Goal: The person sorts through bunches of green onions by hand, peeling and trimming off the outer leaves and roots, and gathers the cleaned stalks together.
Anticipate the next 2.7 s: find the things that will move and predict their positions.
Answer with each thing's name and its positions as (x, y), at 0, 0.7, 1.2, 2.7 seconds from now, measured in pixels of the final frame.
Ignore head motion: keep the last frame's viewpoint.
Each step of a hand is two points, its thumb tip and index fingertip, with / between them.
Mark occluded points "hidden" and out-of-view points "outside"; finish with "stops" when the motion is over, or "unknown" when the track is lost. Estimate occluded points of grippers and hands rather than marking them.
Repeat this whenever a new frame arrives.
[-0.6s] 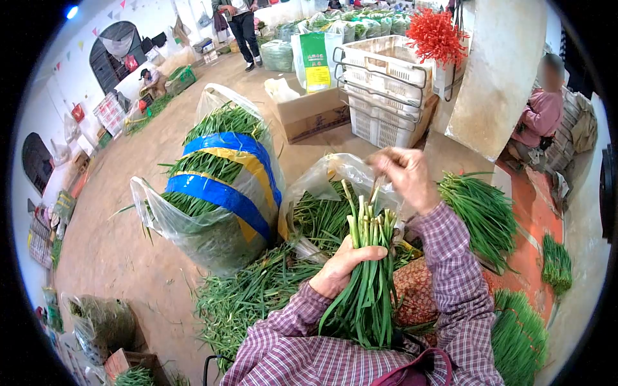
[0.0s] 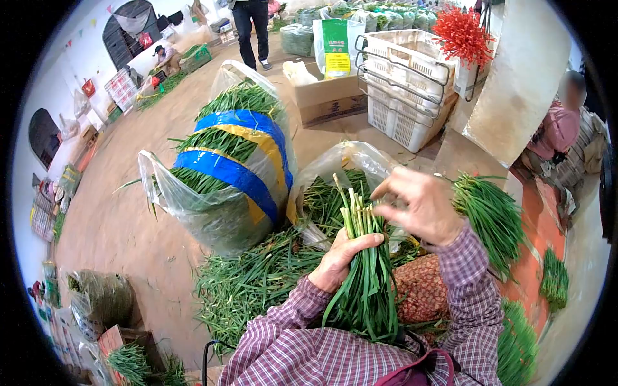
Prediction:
bunch of green onions: (365, 268) (361, 276) (359, 284) (297, 218)
left hand: (379, 238)/(377, 219) (372, 249)/(373, 226) (365, 250)/(376, 233) (282, 166)/(287, 166)
right hand: (379, 212)/(382, 197) (331, 195)/(314, 174) (336, 223)/(336, 218) (332, 186)/(337, 182)

